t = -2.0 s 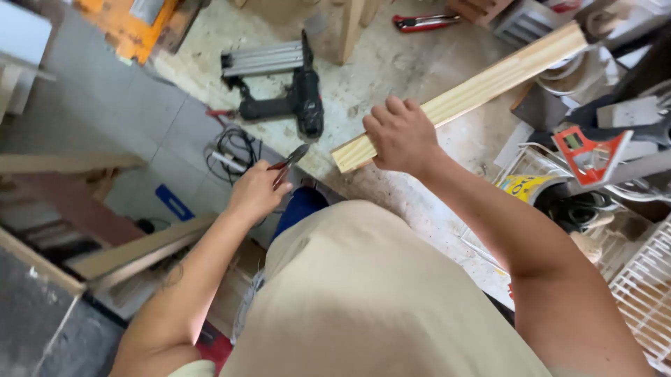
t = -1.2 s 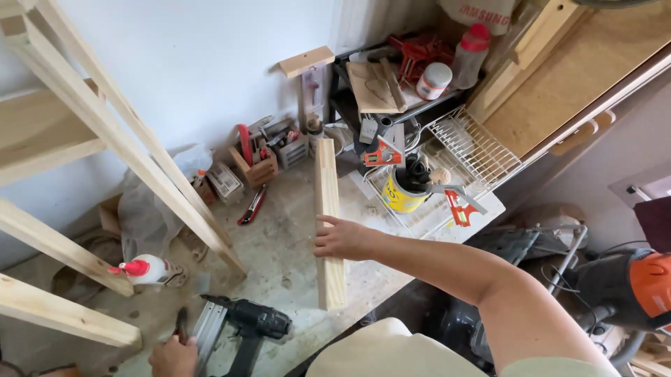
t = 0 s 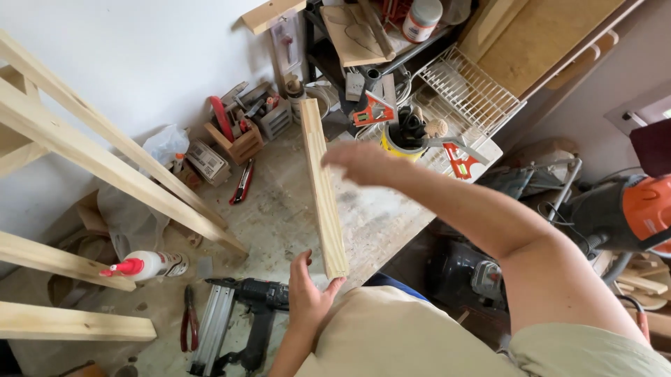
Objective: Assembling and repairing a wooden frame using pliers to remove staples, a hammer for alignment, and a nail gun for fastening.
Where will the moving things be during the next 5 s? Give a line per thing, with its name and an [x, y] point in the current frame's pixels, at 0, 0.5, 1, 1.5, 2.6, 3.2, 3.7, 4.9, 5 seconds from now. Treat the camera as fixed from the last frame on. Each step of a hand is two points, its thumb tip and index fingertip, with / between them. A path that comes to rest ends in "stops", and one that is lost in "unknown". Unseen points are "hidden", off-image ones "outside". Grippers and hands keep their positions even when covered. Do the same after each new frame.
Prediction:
wooden frame with white backing panel: [324, 190] [323, 171] [323, 171] [285, 199] [308, 169] [317, 166] [322, 169] stops
ball-peen hammer with wooden handle: [375, 28] [378, 8] [321, 173] outside [334, 360] [348, 323] [352, 315] [352, 303] [348, 310]
left hand: [342, 278]/[309, 252] [325, 283]/[310, 276] [371, 228]/[311, 204] outside [352, 358]/[338, 367] [362, 325]/[350, 333] [367, 319]/[347, 331] [366, 311]/[355, 331] [361, 316]/[352, 335]
right hand: [347, 174]/[322, 168] [377, 32]/[378, 37] [385, 205]/[378, 192] [270, 238]/[232, 238] [319, 221]/[303, 222] [329, 229]/[315, 214] [332, 229]/[322, 215] stops

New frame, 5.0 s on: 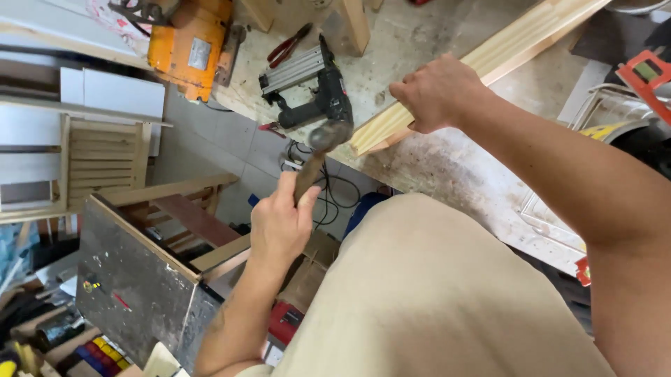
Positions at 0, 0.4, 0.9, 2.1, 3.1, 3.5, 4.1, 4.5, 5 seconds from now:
wooden frame with white backing panel: [484, 66] [475, 72] [475, 69] [467, 78] [468, 75] [469, 70] [428, 102] [454, 112] [468, 113]
ball-peen hammer with wooden handle: [308, 176] [296, 175] [286, 174] [314, 179] [310, 173] [281, 168] [278, 144] [285, 123] [289, 33]
left hand: [314, 191]/[297, 189] [304, 189]/[288, 188] [295, 185]/[284, 188] [320, 192]/[301, 193] [313, 188]/[300, 189] [283, 182]/[279, 195] [277, 152]/[275, 162] [283, 133]/[283, 138] [286, 49]/[293, 10]
right hand: [412, 120]/[419, 102] [408, 125]/[417, 102] [389, 141]/[353, 149] [388, 149]/[396, 113] [383, 145]/[381, 89] [490, 25]/[532, 25] [414, 112]/[433, 70] [424, 101]/[438, 59] [410, 80]/[442, 69]

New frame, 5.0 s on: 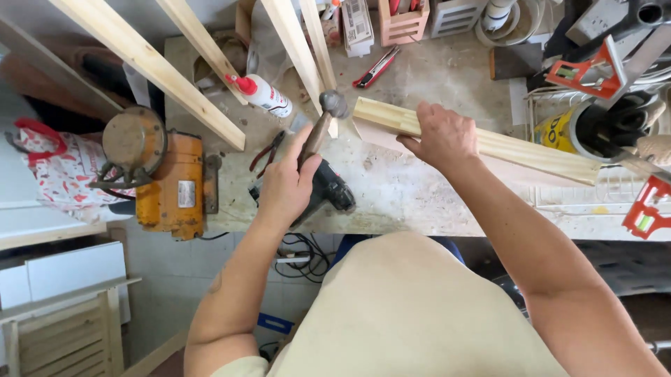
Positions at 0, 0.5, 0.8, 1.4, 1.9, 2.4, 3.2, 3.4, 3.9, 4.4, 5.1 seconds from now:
ball-peen hammer with wooden handle: [313, 141] [327, 106] [333, 109] [336, 113] [325, 117] [334, 123] [322, 145] [317, 138] [321, 130] [338, 143] [335, 152]
left hand: [316, 154]/[310, 124] [322, 126]/[327, 88] [326, 128]/[334, 92] [328, 133]/[338, 97] [320, 134]/[324, 101] [326, 142]/[334, 107] [329, 174]/[328, 179] [317, 162]/[324, 165] [318, 149]/[327, 164] [339, 158]/[337, 175] [336, 172]/[332, 189]

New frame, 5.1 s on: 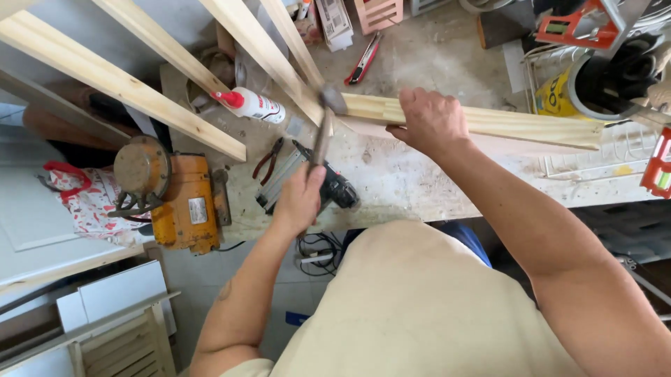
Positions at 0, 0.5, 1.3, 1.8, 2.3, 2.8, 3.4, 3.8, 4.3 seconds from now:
wooden frame with white backing panel: [469, 125] [467, 121] [452, 97] [445, 76] [411, 98] [403, 102] [411, 99] [414, 98] [406, 115]
ball-peen hammer with wooden handle: [320, 148] [317, 133] [278, 178] [267, 185] [282, 212] [301, 241] [325, 229] [314, 234] [280, 242]
left hand: [322, 167]/[324, 185] [316, 147]/[319, 164] [284, 194]/[297, 206] [275, 201]/[286, 214] [291, 234]/[299, 244] [305, 271]/[312, 280] [327, 252]/[318, 274] [316, 258]/[318, 276] [288, 258]/[302, 269]
right hand: [393, 131]/[410, 108] [394, 132]/[411, 107] [448, 34]/[458, 41] [455, 56]/[465, 58] [419, 53]/[428, 61] [365, 122]/[385, 115] [366, 127]/[387, 117] [390, 156]/[369, 117] [373, 122]/[361, 126]

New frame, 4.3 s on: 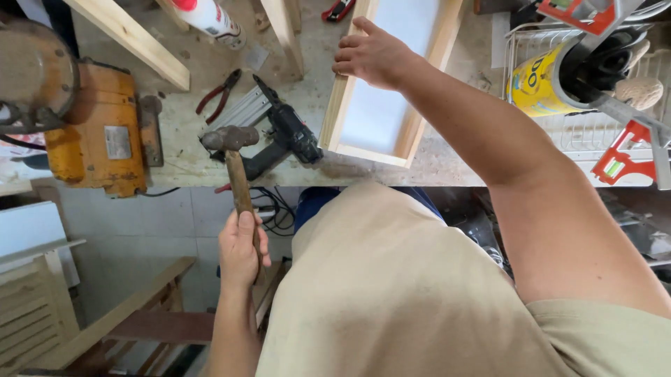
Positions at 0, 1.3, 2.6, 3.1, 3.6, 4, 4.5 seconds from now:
wooden frame with white backing panel: [393, 68] [388, 57] [375, 62] [372, 66] [371, 61] [368, 72] [368, 75]
ball-peen hammer with wooden handle: [240, 191] [251, 183] [331, 119] [340, 110] [340, 118] stops
left hand: [246, 211]/[261, 225] [259, 211]/[267, 203] [335, 142]/[326, 135] [351, 144]/[334, 126] [236, 121]/[228, 115] [229, 106]/[206, 89] [236, 112]/[208, 111]
right hand: [356, 69]/[341, 70] [379, 106]/[402, 84] [351, 100]/[372, 84] [352, 102]/[352, 92] [357, 93]/[382, 81] [355, 104]/[376, 89] [354, 98]/[373, 85]

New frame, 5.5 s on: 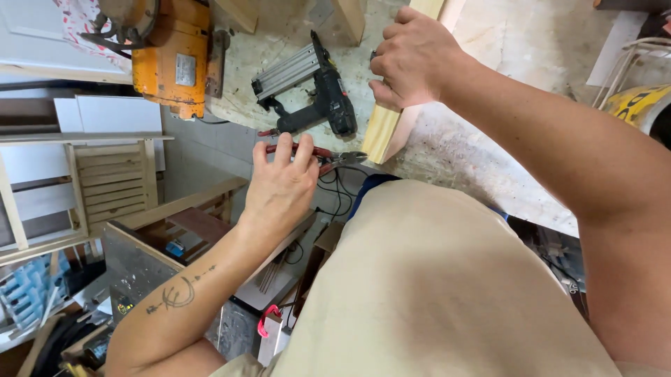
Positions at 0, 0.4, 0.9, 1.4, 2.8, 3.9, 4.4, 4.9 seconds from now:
red-handled pliers: [320, 157] [323, 157] [343, 166] [343, 152] [318, 165] [325, 161] stops
left hand: [306, 168]/[305, 167] [312, 163]/[308, 162] [309, 171]/[310, 175] [319, 162]/[308, 152] [320, 177]/[309, 178] [298, 170]/[296, 181] [296, 173]/[294, 182] [291, 174]/[291, 186]

